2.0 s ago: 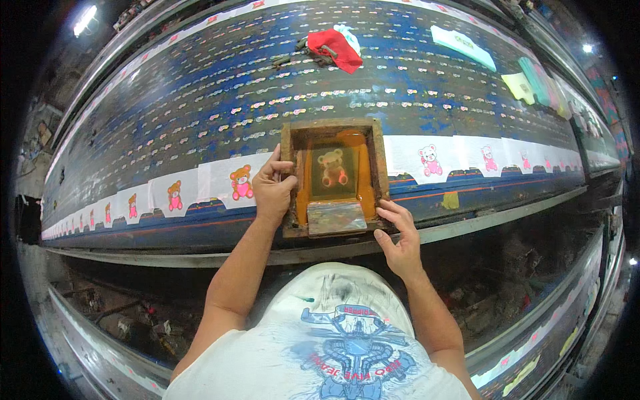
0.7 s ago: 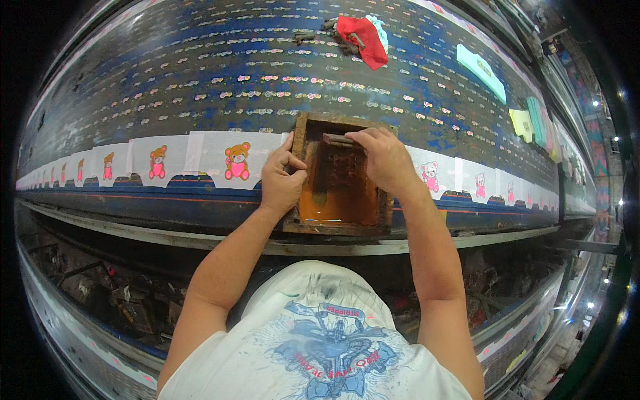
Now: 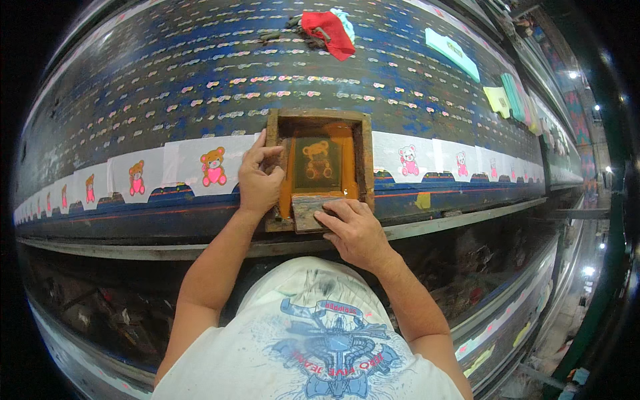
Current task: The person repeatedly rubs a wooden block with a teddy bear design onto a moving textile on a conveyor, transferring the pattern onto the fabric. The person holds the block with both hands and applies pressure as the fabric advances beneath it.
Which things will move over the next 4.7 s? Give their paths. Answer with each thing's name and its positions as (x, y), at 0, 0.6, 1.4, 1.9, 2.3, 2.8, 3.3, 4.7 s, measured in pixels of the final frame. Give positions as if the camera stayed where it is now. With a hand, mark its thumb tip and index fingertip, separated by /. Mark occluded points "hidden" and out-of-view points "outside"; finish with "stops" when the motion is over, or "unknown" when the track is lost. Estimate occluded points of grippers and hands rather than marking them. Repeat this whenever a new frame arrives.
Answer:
wooden screen-printing frame with teddy bear stencil: (319, 170) (389, 167) (394, 168) (399, 167) (404, 167) (404, 168) (432, 165) (449, 166)
small wooden squeegee: (318, 213) (389, 206) (413, 203) (413, 152) (411, 152) (410, 205) (432, 205) (466, 197)
left hand: (277, 167)/(279, 149) (349, 160)/(355, 150) (362, 165)/(365, 154) (367, 164)/(369, 161) (372, 164)/(373, 164) (372, 164)/(374, 158) (401, 164)/(406, 157) (428, 163)/(429, 161)
right hand: (331, 232)/(322, 216) (417, 217)/(421, 201) (418, 217)/(415, 203) (428, 156)/(419, 146) (426, 160)/(414, 148) (420, 217)/(412, 204) (453, 209)/(455, 195) (473, 204)/(467, 195)

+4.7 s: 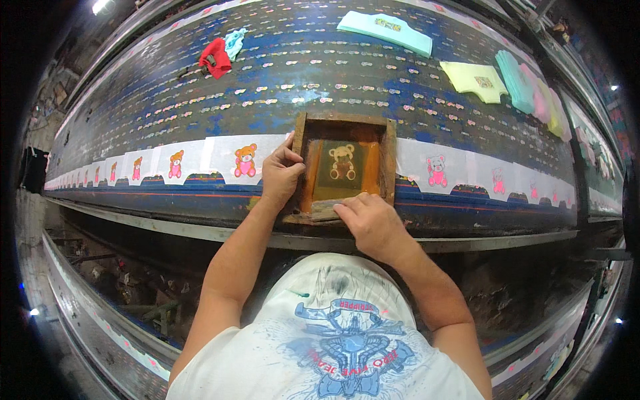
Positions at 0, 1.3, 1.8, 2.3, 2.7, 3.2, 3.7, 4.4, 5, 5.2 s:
wooden screen-printing frame with teddy bear stencil: (343, 169) (344, 170) (383, 166) (436, 177) (424, 178) (428, 178) (432, 179) (434, 175) (462, 178) (486, 183)
small wooden squeegee: (335, 210) (336, 211) (379, 213) (433, 216) (445, 216) (434, 213) (441, 178) (435, 205) (457, 219) (483, 219)
left hand: (301, 165)/(298, 162) (304, 188)/(310, 166) (333, 187)/(339, 177) (389, 195)/(393, 188) (382, 196)/(385, 187) (387, 197)/(387, 193) (394, 198)/(394, 196) (395, 195)/(395, 193) (422, 196)/(424, 197) (454, 198)/(457, 198)
right hand: (353, 221)/(339, 207) (344, 237)/(342, 213) (414, 219)/(422, 203) (468, 221)/(472, 208) (463, 232)/(467, 219) (444, 229)/(437, 216) (462, 181)/(450, 171) (450, 215)/(437, 201) (482, 225)/(487, 209) (502, 225)/(506, 212)

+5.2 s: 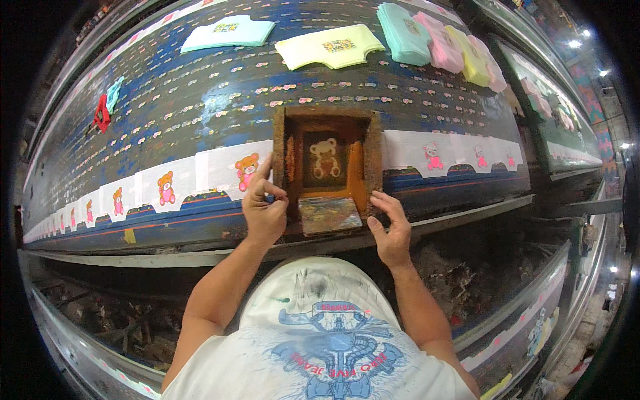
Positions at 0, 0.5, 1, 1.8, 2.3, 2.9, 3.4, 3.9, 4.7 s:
wooden screen-printing frame with teddy bear stencil: (326, 169) (352, 171) (346, 171) (355, 168) (352, 169) (395, 161) (431, 164) (422, 167) (429, 163)
small wooden squeegee: (329, 215) (354, 211) (353, 210) (354, 151) (355, 208) (400, 207) (436, 200) (436, 199) (431, 138)
left hand: (284, 197)/(280, 198) (303, 198)/(297, 196) (304, 200)/(298, 197) (315, 196)/(310, 195) (313, 196)/(309, 194) (352, 190)/(354, 192) (391, 187)/(392, 187) (391, 188)/(391, 187) (396, 184)/(397, 183)
right hand: (366, 218)/(372, 198) (395, 215)/(396, 200) (366, 223)/(356, 208) (376, 158)/(356, 147) (372, 218)/(356, 206) (430, 208)/(433, 192) (467, 205)/(467, 191) (444, 214)/(440, 198) (447, 142)/(434, 132)

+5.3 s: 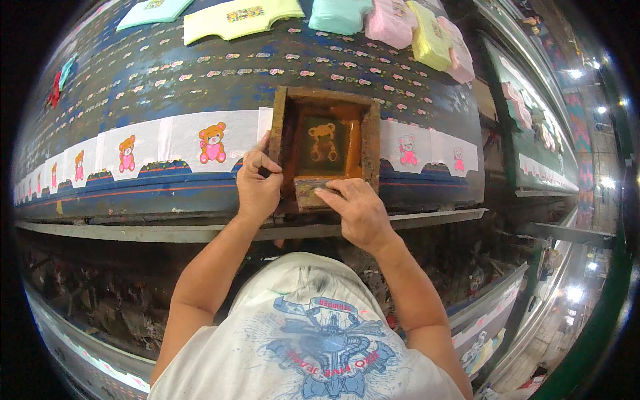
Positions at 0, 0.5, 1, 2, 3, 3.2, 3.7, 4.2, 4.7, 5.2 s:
wooden screen-printing frame with teddy bear stencil: (323, 150) (346, 148) (404, 157) (402, 159) (401, 158) (412, 156) (455, 164) (460, 166) (448, 163) (452, 163)
small wooden squeegee: (321, 194) (344, 199) (404, 196) (412, 161) (407, 195) (408, 195) (452, 195) (456, 194) (459, 193) (460, 145)
left hand: (277, 174)/(273, 172) (292, 172)/(292, 174) (359, 175)/(358, 174) (364, 176)/(363, 175) (364, 172)/(363, 170) (369, 171)/(369, 171) (424, 175)/(428, 176) stops
right hand: (339, 206)/(322, 190) (380, 209)/(387, 190) (431, 210)/(436, 195) (430, 165)/(420, 155) (414, 209)/(409, 194) (430, 202)/(437, 185) (470, 202)/(473, 191) (474, 205)/(479, 194) (464, 203)/(462, 191) (469, 150)/(464, 141)

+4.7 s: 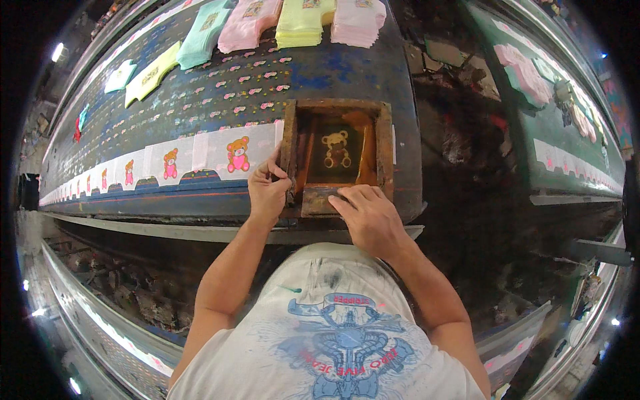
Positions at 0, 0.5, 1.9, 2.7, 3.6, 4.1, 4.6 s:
wooden screen-printing frame with teddy bear stencil: (336, 159) (339, 158) (342, 155) (518, 202) (563, 206) (545, 162) (544, 163)
small wooden squeegee: (329, 201) (337, 129) (340, 205) (495, 245) (552, 227) (543, 187) (545, 185)
left hand: (289, 181)/(281, 180) (293, 181)/(285, 179) (290, 180)/(285, 181) (463, 202)/(461, 194) (546, 196)/(551, 193) (527, 167)/(531, 164) (532, 170)/(535, 169)
right hand: (346, 217)/(336, 198) (360, 133)/(345, 121) (374, 221)/(380, 201) (524, 268)/(527, 246) (559, 252)/(562, 243) (556, 198)/(554, 184) (555, 189)/(553, 178)

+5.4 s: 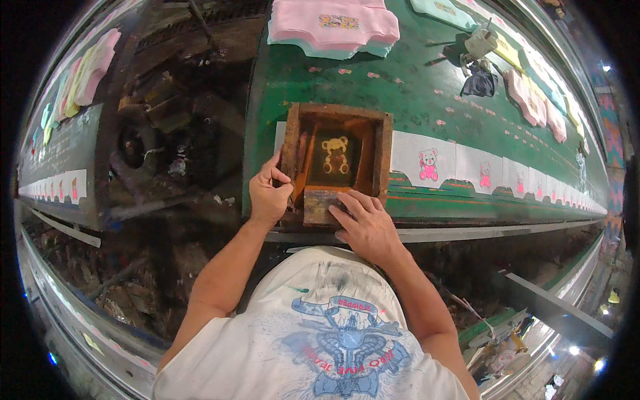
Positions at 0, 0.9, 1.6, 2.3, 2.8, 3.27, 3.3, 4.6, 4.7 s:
wooden screen-printing frame with teddy bear stencil: (335, 164) (338, 162) (335, 165) (420, 172) (415, 171) (418, 171) (418, 171) (447, 174) (459, 177)
small wooden squeegee: (328, 207) (342, 125) (330, 207) (418, 209) (423, 208) (430, 177) (430, 171) (445, 213) (458, 213)
left hand: (288, 183)/(286, 181) (296, 184)/(293, 181) (288, 182)/(291, 173) (374, 184)/(374, 175) (375, 185)/(376, 181) (377, 186)/(373, 155) (378, 186)/(374, 156) (408, 191)/(414, 167) (424, 192)/(431, 183)
right hand: (346, 228)/(336, 208) (364, 135)/(348, 120) (341, 228)/(331, 207) (448, 218)/(453, 201) (423, 226)/(424, 208) (446, 183)/(433, 170) (446, 175)/(433, 163) (466, 222)/(473, 206) (476, 224)/(482, 209)

